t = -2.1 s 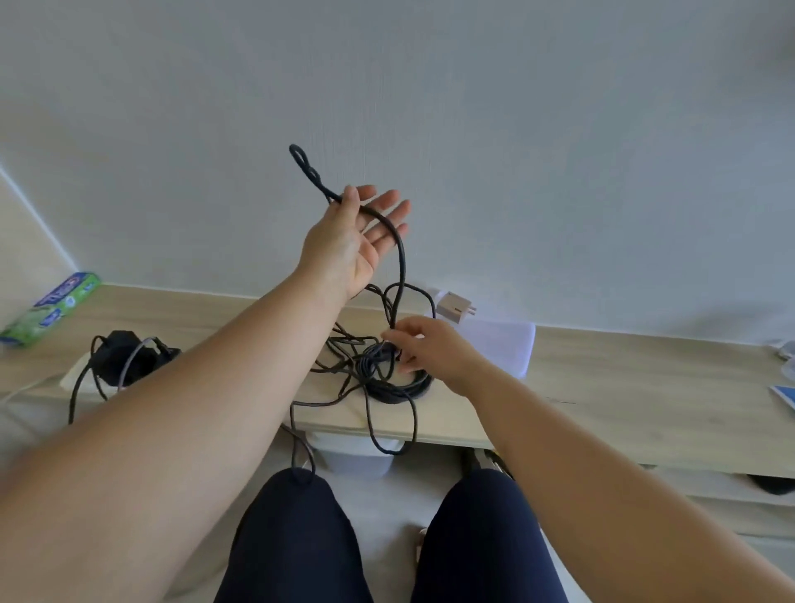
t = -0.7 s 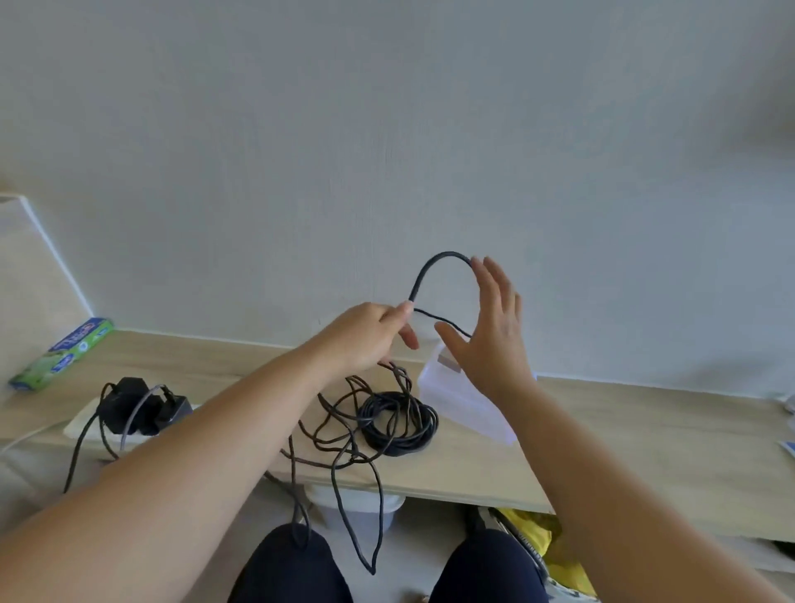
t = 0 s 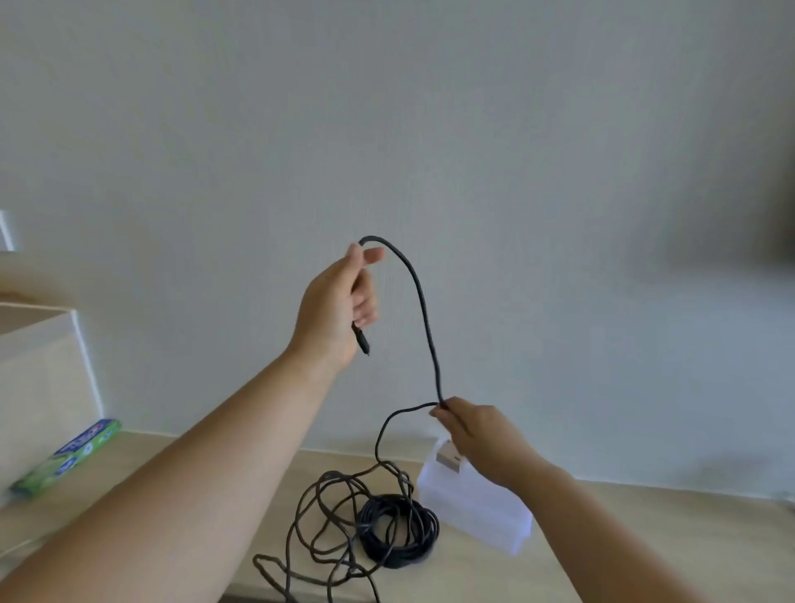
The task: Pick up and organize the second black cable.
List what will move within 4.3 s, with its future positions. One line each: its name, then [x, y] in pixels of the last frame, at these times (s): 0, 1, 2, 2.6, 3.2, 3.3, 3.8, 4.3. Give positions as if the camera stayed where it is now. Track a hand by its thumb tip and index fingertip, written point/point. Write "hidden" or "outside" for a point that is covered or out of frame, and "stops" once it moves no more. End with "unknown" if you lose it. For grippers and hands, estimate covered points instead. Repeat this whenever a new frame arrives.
long black USB cable: [379, 454] [382, 435] [458, 336] [405, 490] [434, 501] [432, 504] [430, 524] [419, 492]
left hand: [356, 245]/[385, 261] [370, 339]/[354, 372] [327, 260]/[312, 294] [368, 343]/[369, 374] [421, 396]/[412, 443] [425, 412]/[414, 443] [414, 417]/[414, 449] [396, 369]/[398, 395]
right hand: [436, 411]/[435, 417] [440, 415]/[435, 417] [479, 379]/[473, 407] [421, 515]/[436, 543] [448, 437]/[448, 397] [432, 461]/[435, 420] [451, 430]/[449, 452] [437, 502]/[456, 470]

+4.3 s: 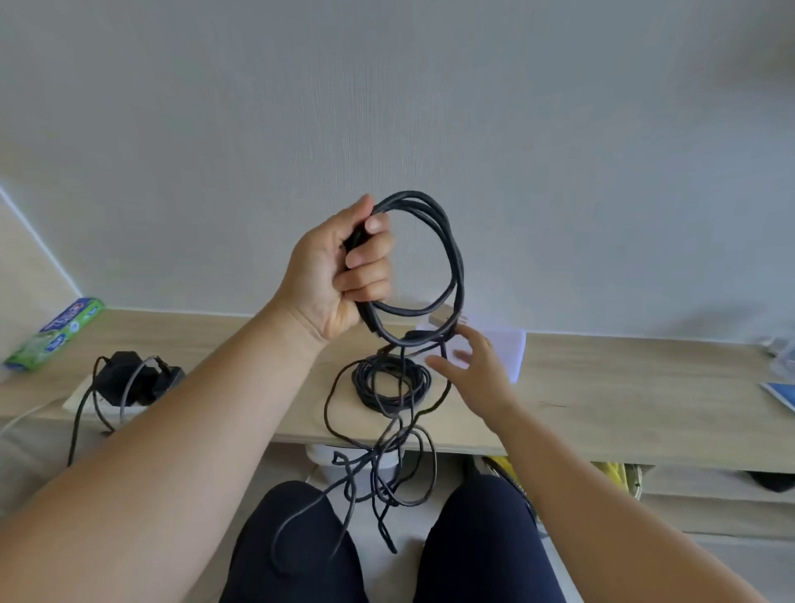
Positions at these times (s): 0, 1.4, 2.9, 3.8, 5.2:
long black USB cable: [404, 342] [422, 433] [456, 145] [410, 256] [373, 297]
left hand: [372, 203]/[374, 231] [356, 341]/[352, 355] outside [342, 210]/[347, 243] [304, 213]/[328, 239]
right hand: [427, 355]/[447, 325] [534, 258]/[519, 263] [405, 258]/[397, 273] [445, 265]/[443, 282] [503, 257]/[488, 270]

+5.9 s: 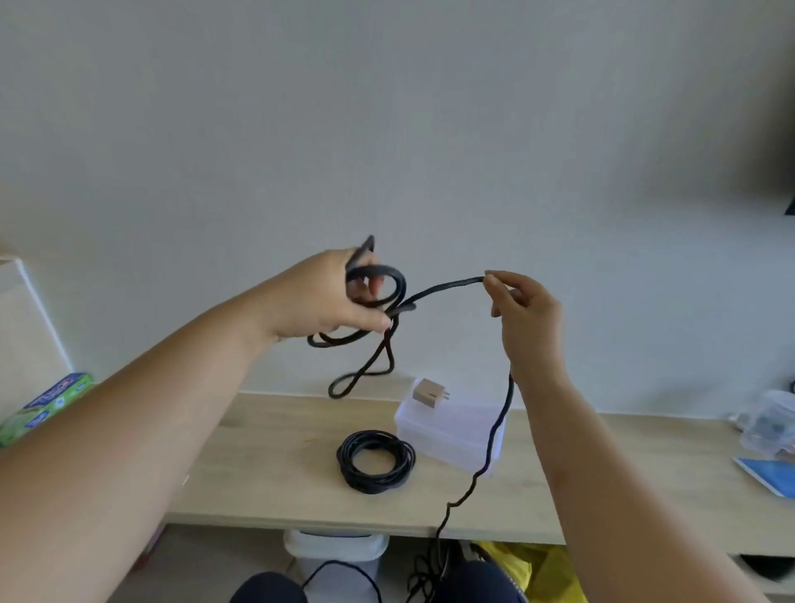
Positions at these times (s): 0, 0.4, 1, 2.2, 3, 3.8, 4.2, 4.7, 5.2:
long black USB cable: [388, 317] [406, 325] [414, 345] [408, 374] [385, 112] [344, 92] [367, 185] [391, 211] [335, 177]
left hand: [390, 329]/[369, 298] [426, 271]/[398, 262] [413, 300]/[378, 294] [407, 382]/[384, 372] [349, 157]/[329, 156] [298, 89]/[293, 92] [360, 196]/[337, 177] [385, 214]/[368, 200] [326, 215]/[309, 195]
right hand: [488, 276]/[485, 276] [412, 354]/[412, 352] [441, 343]/[423, 356] [448, 379]/[411, 416] [458, 88]/[440, 118] [362, 69]/[339, 122] [491, 195]/[486, 193] [440, 234]/[434, 253] [457, 184]/[449, 191]

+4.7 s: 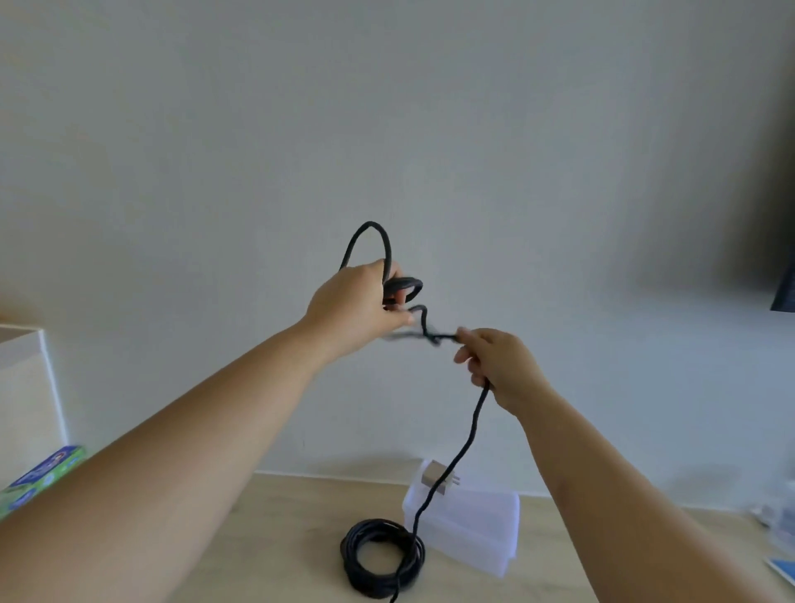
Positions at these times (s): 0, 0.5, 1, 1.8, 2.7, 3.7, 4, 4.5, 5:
long black USB cable: [416, 308] [367, 278] [431, 359] [330, 401] [382, 293] [343, 298] [378, 355] [401, 415] [420, 378]
left hand: [413, 315]/[398, 303] [354, 307]/[338, 288] [445, 372]/[435, 386] [308, 378]/[315, 392] [343, 263]/[339, 278] [329, 278]/[328, 290] [386, 320]/[367, 338] [400, 418]/[381, 425] [425, 368]/[414, 372]
right hand: [459, 328]/[453, 345] [478, 290]/[473, 298] [473, 262]/[460, 271] [397, 490]/[403, 537] [480, 284]/[459, 294] [477, 335]/[460, 348] [441, 342]/[432, 352] [511, 358]/[501, 367] [445, 419]/[451, 407]

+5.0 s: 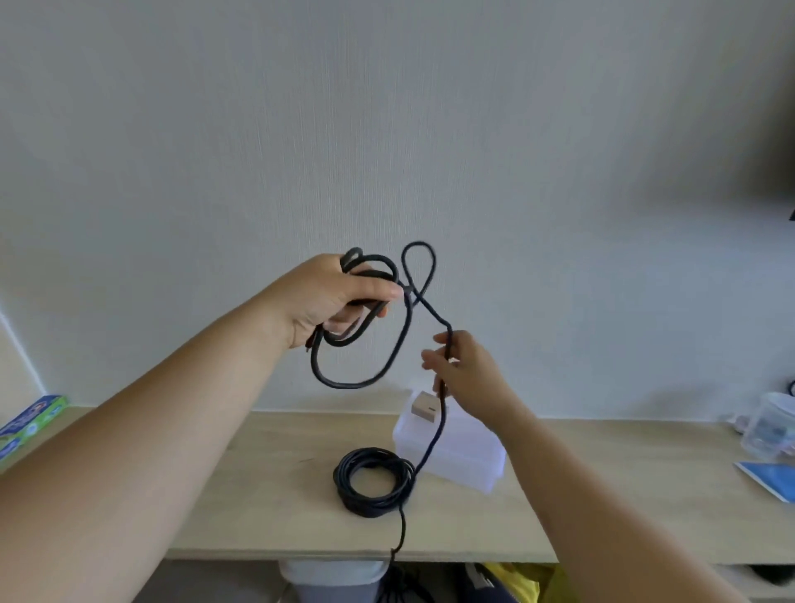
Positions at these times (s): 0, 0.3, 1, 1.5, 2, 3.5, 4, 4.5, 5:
long black USB cable: [400, 311] [401, 332] [362, 378] [367, 328] [383, 317] [364, 367] [351, 370] [362, 391] [406, 457]
left hand: [402, 298]/[389, 304] [399, 327]/[385, 337] [334, 394]/[317, 373] [341, 349]/[342, 356] [370, 339]/[373, 344] [326, 323]/[338, 341] [287, 303]/[299, 319] [385, 371]/[383, 402] [410, 407]/[388, 431]
right hand: [430, 354]/[437, 340] [454, 348]/[454, 320] [464, 357]/[475, 357] [414, 264]/[397, 287] [530, 301]/[517, 303] [446, 407]/[440, 429] [433, 445]/[437, 460] [374, 426]/[379, 421] [399, 438]/[394, 414]

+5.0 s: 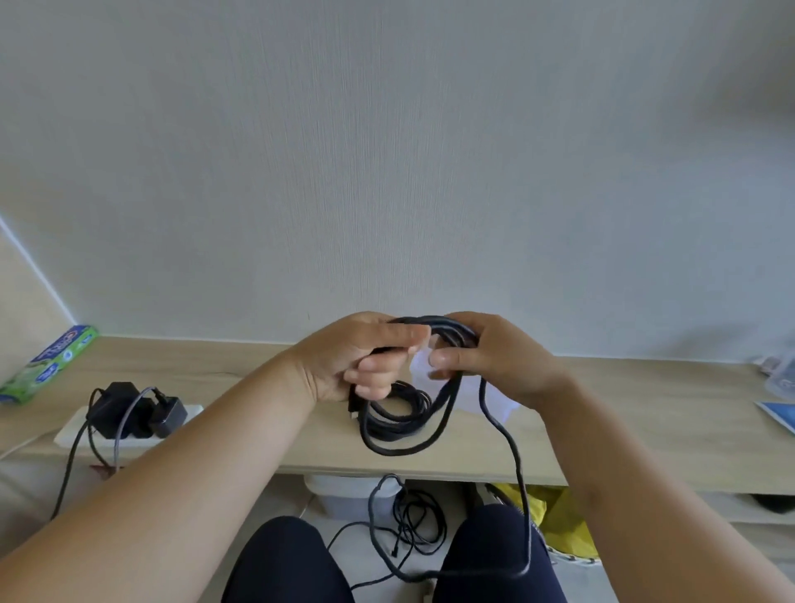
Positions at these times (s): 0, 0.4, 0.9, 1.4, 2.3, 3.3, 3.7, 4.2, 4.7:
long black USB cable: [429, 379] [417, 384] [378, 309] [355, 210] [410, 99] outside [309, 2] [332, 92] [392, 132]
left hand: [435, 328]/[411, 352] [403, 280]/[402, 314] [316, 236]/[321, 259] [312, 135]/[318, 170] [417, 13]/[425, 27] outside outside [330, 66]/[327, 94] [409, 131]/[395, 159]
right hand: [421, 362]/[416, 338] [424, 290]/[411, 313] [433, 391]/[432, 391] [461, 242]/[449, 258] [394, 289]/[407, 262] outside/[506, 14] [451, 69]/[459, 98] [463, 181]/[447, 212] [391, 170]/[411, 170]

